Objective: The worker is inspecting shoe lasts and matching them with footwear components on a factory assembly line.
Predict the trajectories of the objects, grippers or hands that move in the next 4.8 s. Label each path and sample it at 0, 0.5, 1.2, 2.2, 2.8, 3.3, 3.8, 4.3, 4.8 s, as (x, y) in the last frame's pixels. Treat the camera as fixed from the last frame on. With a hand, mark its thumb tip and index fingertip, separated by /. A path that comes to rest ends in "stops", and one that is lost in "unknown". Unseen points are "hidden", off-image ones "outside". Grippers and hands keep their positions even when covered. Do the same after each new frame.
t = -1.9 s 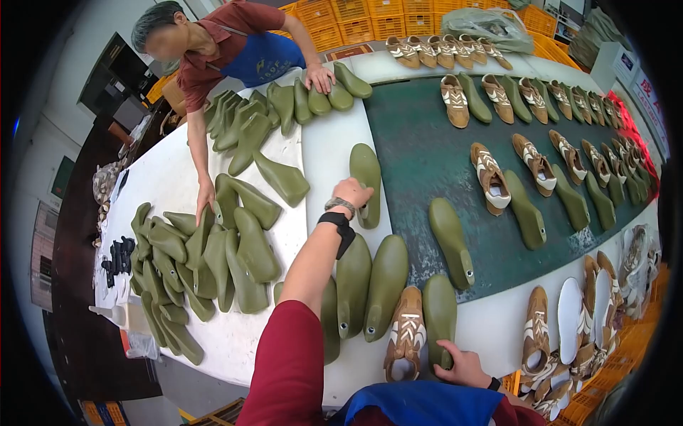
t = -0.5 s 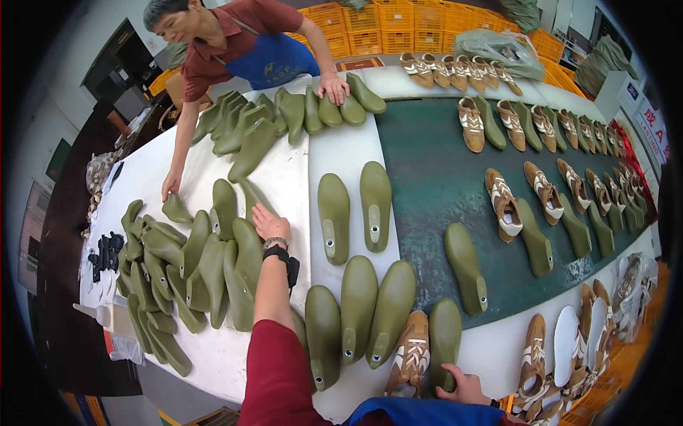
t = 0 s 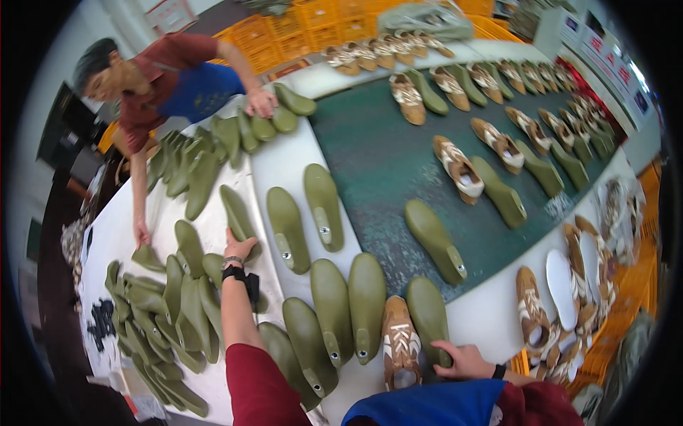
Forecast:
green shoe last: (239, 220) (269, 257) stops
green shoe last: (429, 319) (432, 317) (440, 335) (432, 330) (398, 352) (397, 333) stops
brown and white sneaker upper: (401, 344) (401, 344) (409, 349) (410, 211) (427, 221) stops
brown and white sneaker upper: (533, 311) (533, 311) (533, 311) (533, 311) (524, 306) (517, 313) (478, 330) (507, 338) (506, 350)
left hand: (254, 240)/(226, 226) (284, 307)/(269, 281) (394, 352)/(384, 329) (451, 370)/(439, 347) (401, 377)/(397, 356) (464, 362)/(472, 343) (469, 355)/(481, 330) (490, 350)/(511, 326) (496, 373)/(504, 365)
right hand: (435, 366)/(434, 342) (433, 361)/(429, 336) (502, 357)/(504, 342) (418, 248)/(415, 239) (516, 323)/(525, 308) (510, 327)/(516, 317) (476, 343)/(479, 332) (508, 348)/(507, 344) (505, 361)/(513, 349)

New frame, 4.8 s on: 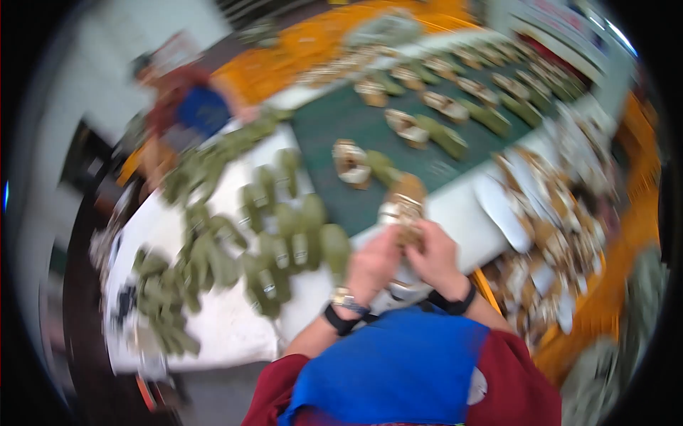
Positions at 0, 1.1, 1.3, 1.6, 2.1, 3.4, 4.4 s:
green shoe last: (336, 251) (336, 251) (336, 251) (336, 251) (336, 251) (348, 258) (347, 193)
brown and white sneaker upper: (403, 224) (288, 320) (271, 333) (278, 326) (295, 291) (430, 237) (422, 219)
left hand: (398, 245)/(398, 231) (280, 344)/(267, 337) (274, 345)/(266, 343) (276, 340)/(266, 333) (307, 321)/(302, 322) (355, 273)/(342, 246) (321, 246)/(307, 230)
right hand: (412, 241)/(416, 228) (296, 318)/(298, 320) (277, 332)/(274, 335) (282, 330)/(269, 326) (307, 288)/(303, 282) (440, 272)/(439, 261) (356, 211)/(355, 194)

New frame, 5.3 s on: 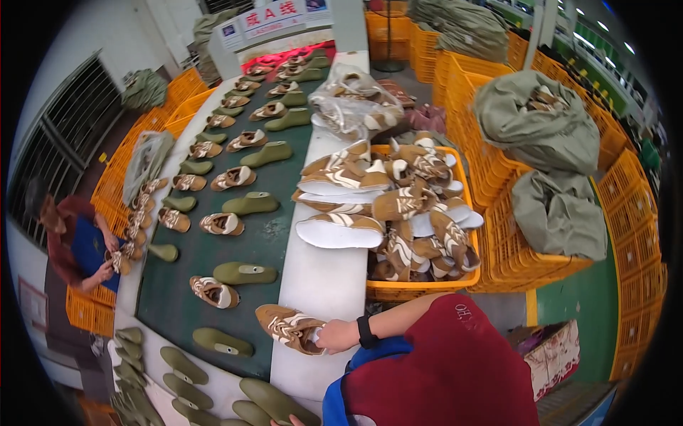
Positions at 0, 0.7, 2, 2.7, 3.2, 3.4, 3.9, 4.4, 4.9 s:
green shoe last: (277, 403) (277, 403) (277, 403) (277, 403) (279, 397) (279, 396) (283, 405) (273, 383) (273, 383)
green shoe last: (254, 413) (254, 413) (254, 413) (254, 413) (279, 419) (279, 419) (280, 420) (288, 405) (289, 405)
brown and white sneaker upper: (293, 329) (272, 355) (285, 361) (247, 385) (191, 348) (192, 346) (194, 337) stops
brown and white sneaker upper: (340, 230) (340, 230) (340, 230) (340, 230) (340, 230) (340, 230) (340, 230) (340, 230) (315, 275)
left hand: (291, 414)/(270, 421) (286, 366)/(279, 354) (290, 377)/(264, 359) (269, 400)/(241, 393) (304, 407)/(282, 406) (305, 406)/(286, 406) (292, 424)/(273, 425) (303, 405)/(277, 411) (293, 407)/(266, 405)
right hand: (332, 353)/(327, 345) (345, 396)/(334, 381) (294, 370)/(290, 364) (307, 405)/(284, 399) (211, 350)/(203, 350) (212, 341)/(200, 343) (300, 402)/(278, 399) (302, 322)/(290, 308) (338, 285)/(331, 265)

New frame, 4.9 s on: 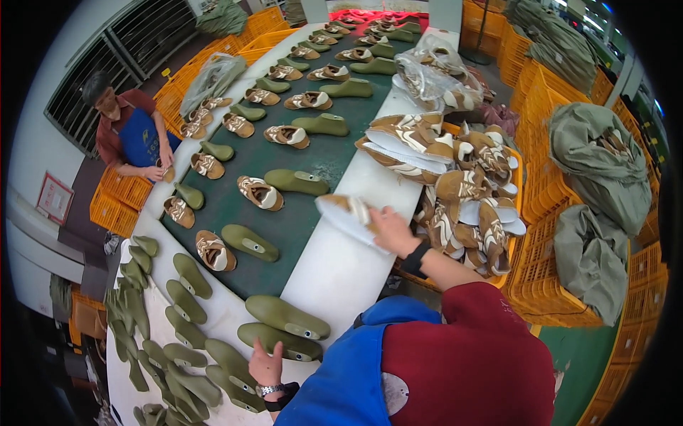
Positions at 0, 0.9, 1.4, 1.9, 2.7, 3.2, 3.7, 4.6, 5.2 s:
green shoe last: (280, 342) (259, 343) (259, 343) (259, 343) (259, 343) (269, 343) (270, 340) (270, 334) (275, 343)
brown and white sneaker upper: (354, 220) (288, 289) (278, 292) (283, 297) (265, 301) (335, 247) (330, 243) stops
brown and white sneaker upper: hidden hidden hidden hidden hidden (391, 160) (388, 148) (352, 179) (318, 209)
left hand: (283, 346)/(258, 335) (293, 305)/(263, 286) (284, 302)/(278, 294) (292, 300)/(281, 290) (290, 318)/(266, 301) (301, 340)/(282, 321) (301, 341)/(282, 320) (319, 321)/(291, 301) (327, 301)/(288, 281)
right hand: (373, 238)/(373, 217) (311, 296)/(290, 278) (308, 291)/(288, 287) (313, 282)/(309, 288) (292, 289)/(272, 276) (361, 241)/(347, 220) (416, 167)/(415, 150) (373, 191)/(375, 154) (361, 224)/(347, 196)

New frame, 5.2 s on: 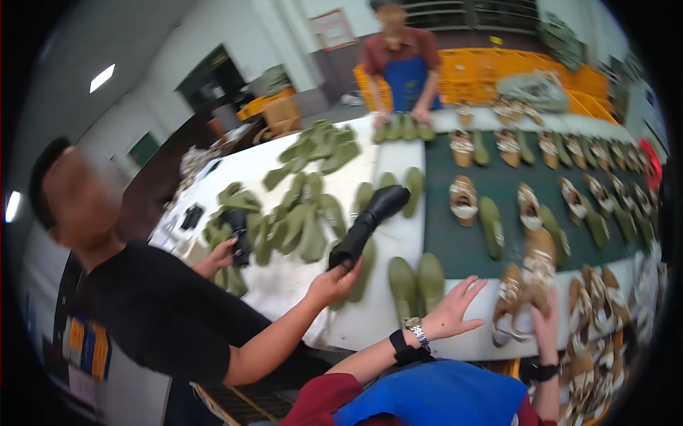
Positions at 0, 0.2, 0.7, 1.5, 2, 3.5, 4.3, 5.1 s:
brown and white sneaker upper: (537, 275) (518, 272) (529, 299) (513, 276) (530, 310) (482, 403) (498, 362) (513, 333)
left hand: (473, 322)/(481, 283) (500, 303)/(503, 276) (504, 305)/(509, 295) (502, 301)/(507, 290) (504, 317)/(517, 304) (458, 394)/(467, 389) (478, 386)/(476, 384) (507, 345)/(502, 343)
right hand: (537, 317)/(553, 292) (506, 311)/(530, 279) (525, 317)/(540, 293) (518, 303)/(518, 292) (517, 333)/(515, 336) (463, 418)/(472, 419) (519, 357)/(528, 344) (518, 344)/(525, 325)

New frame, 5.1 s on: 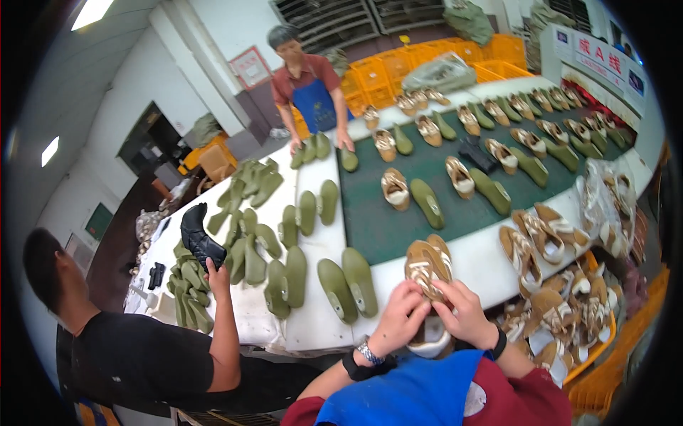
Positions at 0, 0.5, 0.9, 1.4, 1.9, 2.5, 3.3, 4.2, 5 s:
brown and white sneaker upper: (426, 295) (400, 322) (465, 284) (477, 263) stops
brown and white sneaker upper: (521, 259) (521, 259) (521, 259) (521, 259) (519, 264) (333, 308) (345, 297) (353, 300) (414, 225)
left hand: (430, 308)/(425, 308) (412, 338)/(409, 338) (439, 326)/(440, 297) (405, 342)/(407, 328) (389, 352)/(388, 340) (353, 324)/(337, 306) (342, 301)/(329, 287) (371, 290)/(364, 285) (427, 243)/(421, 233)
right hand: (439, 304)/(436, 284) (419, 337)/(406, 329) (480, 283)/(473, 270) (502, 269)/(497, 248) (526, 272)/(536, 252) (366, 316)/(355, 295) (364, 295)/(344, 284) (378, 278)/(365, 258) (432, 242)/(428, 229)

